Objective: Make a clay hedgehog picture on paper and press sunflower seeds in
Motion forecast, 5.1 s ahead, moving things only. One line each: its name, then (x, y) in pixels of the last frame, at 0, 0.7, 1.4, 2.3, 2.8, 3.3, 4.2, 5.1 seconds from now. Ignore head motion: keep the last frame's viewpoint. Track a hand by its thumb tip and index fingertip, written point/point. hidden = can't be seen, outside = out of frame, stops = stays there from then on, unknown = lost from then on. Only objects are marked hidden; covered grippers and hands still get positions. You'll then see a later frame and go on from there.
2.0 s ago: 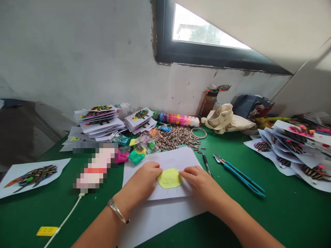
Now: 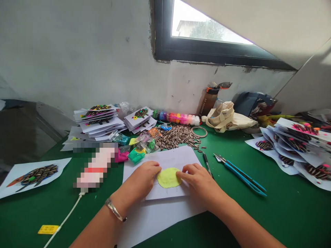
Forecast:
white paper card with yellow clay oval: (169, 179) (169, 179) (169, 179) (156, 169) (158, 170) (166, 173) stops
left hand: (152, 173)/(163, 173) (152, 174)/(161, 176) (151, 175)/(160, 177) (142, 152)/(146, 148) (145, 158)/(149, 155) (155, 165)/(159, 164) (162, 176)/(160, 175) (161, 176)/(160, 176)
right hand: (189, 179)/(177, 177) (161, 193)/(158, 174) (163, 201)/(159, 177) (174, 177)/(170, 167) (170, 181)/(167, 183) (184, 173)/(178, 174) (176, 177)/(177, 172) (172, 173)/(172, 166)

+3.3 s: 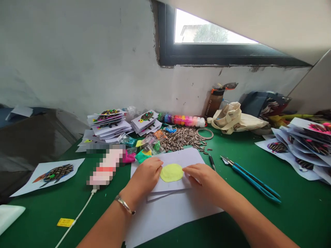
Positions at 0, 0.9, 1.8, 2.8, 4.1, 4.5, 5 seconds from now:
plastic packet of green clay: (143, 156) (143, 156) (143, 156) (143, 156) (144, 156) (143, 149) (154, 156)
left hand: (160, 165)/(164, 165) (168, 176)/(166, 175) (166, 177)/(165, 177) (158, 174)/(161, 180) (148, 160)/(148, 151) (146, 150)/(146, 145) (158, 152)/(158, 153)
right hand: (189, 174)/(183, 175) (182, 178)/(182, 173) (177, 174)/(177, 167) (177, 175)/(175, 166) (179, 173)/(176, 165) (187, 164)/(183, 157) (185, 168)/(181, 162)

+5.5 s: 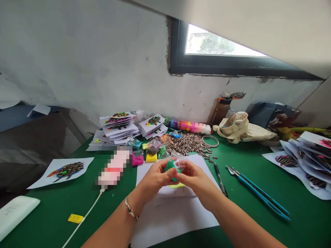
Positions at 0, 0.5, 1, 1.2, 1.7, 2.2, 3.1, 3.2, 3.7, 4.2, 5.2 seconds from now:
plastic packet of green clay: (173, 169) (176, 169) (179, 170) (180, 170) (181, 174) (181, 176) (182, 177) (182, 178) (181, 180) (180, 179) (177, 181)
left hand: (177, 169)/(179, 161) (181, 170)/(182, 173) (183, 172)/(185, 171) (180, 169)/(183, 169) (183, 172)/(183, 176) (183, 173)/(185, 177) (184, 173)/(183, 178) (184, 173)/(183, 180) (181, 172)/(182, 178) (180, 172)/(180, 178) (179, 171)/(179, 180)
right hand: (175, 173)/(174, 167) (178, 170)/(179, 172) (180, 170)/(183, 174) (181, 171)/(183, 171) (181, 171)/(180, 176) (183, 171)/(183, 173) (183, 170)/(187, 175) (182, 172)/(187, 177) (182, 173)/(184, 171) (188, 171)/(187, 165) (185, 174)/(185, 172)

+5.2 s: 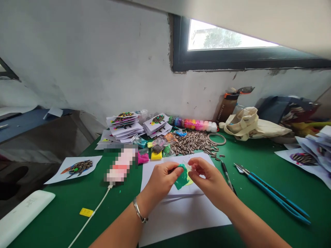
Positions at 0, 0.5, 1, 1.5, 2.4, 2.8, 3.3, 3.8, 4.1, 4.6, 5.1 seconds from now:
plastic packet of green clay: (182, 177) (178, 177) (175, 177) (173, 174) (176, 175) (175, 177) (177, 179) (177, 181) (177, 181) stops
left hand: (183, 168)/(183, 177) (183, 167)/(184, 172) (181, 165)/(182, 170) (180, 163)/(180, 167) (179, 159)/(176, 172) (179, 161)/(177, 173) (182, 164)/(182, 171) (182, 163)/(181, 173) (184, 163)/(182, 173) (189, 170)/(186, 174) (190, 172)/(186, 176)
right hand: (190, 171)/(189, 169) (187, 176)/(191, 178) (184, 178)/(185, 178) (183, 175)/(182, 175) (185, 173)/(181, 164) (185, 174)/(180, 166) (183, 178)/(180, 165) (184, 179)/(185, 180) (187, 181)/(190, 182) (185, 174)/(184, 175) (187, 179)/(195, 177)

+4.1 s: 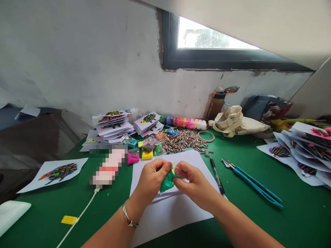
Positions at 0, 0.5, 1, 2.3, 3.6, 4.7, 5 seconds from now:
white paper card with yellow clay oval: (173, 189) (173, 189) (173, 189) (173, 189) (182, 182) (180, 187) (180, 187)
plastic packet of green clay: (167, 180) (168, 178) (169, 179) (150, 153) (147, 158) stops
small piece of green clay: hidden hidden (183, 173) (187, 159) hidden (179, 171) (180, 172)
left hand: (174, 162)/(172, 172) (178, 169)/(176, 173) (180, 170)/(176, 175) (150, 149)/(148, 144) (174, 168)/(178, 164) (181, 169)/(186, 175) (181, 170)/(184, 172)
right hand: (177, 180)/(180, 180) (175, 172)/(174, 174) (177, 177)/(184, 175) (184, 159)/(186, 159) (188, 156)/(188, 160) (179, 171)/(178, 172) (181, 172)/(178, 159)

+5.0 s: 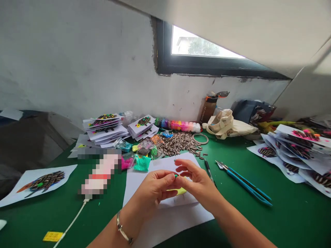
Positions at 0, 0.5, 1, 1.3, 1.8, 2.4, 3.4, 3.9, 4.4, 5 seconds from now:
small piece of green clay: (176, 176) (172, 177) (174, 176) (175, 175) (176, 175) (176, 175) (177, 178) (160, 189) (160, 191) (163, 189)
left hand: (176, 173)/(179, 175) (175, 172)/(177, 178) (175, 171)/(180, 181) (174, 170)/(178, 179) (178, 174)/(179, 181) (179, 177)/(179, 185) (176, 173)/(177, 187) (159, 174)/(159, 180) (157, 184)/(158, 189) (159, 186)/(159, 189)
right hand: (176, 176)/(174, 162) (180, 182)/(170, 178) (177, 177)/(175, 180) (176, 178)/(174, 168) (177, 174)/(174, 174) (177, 173)/(176, 181) (177, 173)/(178, 182) (166, 184)/(165, 194) (166, 185)/(167, 194) (171, 182)/(169, 188)

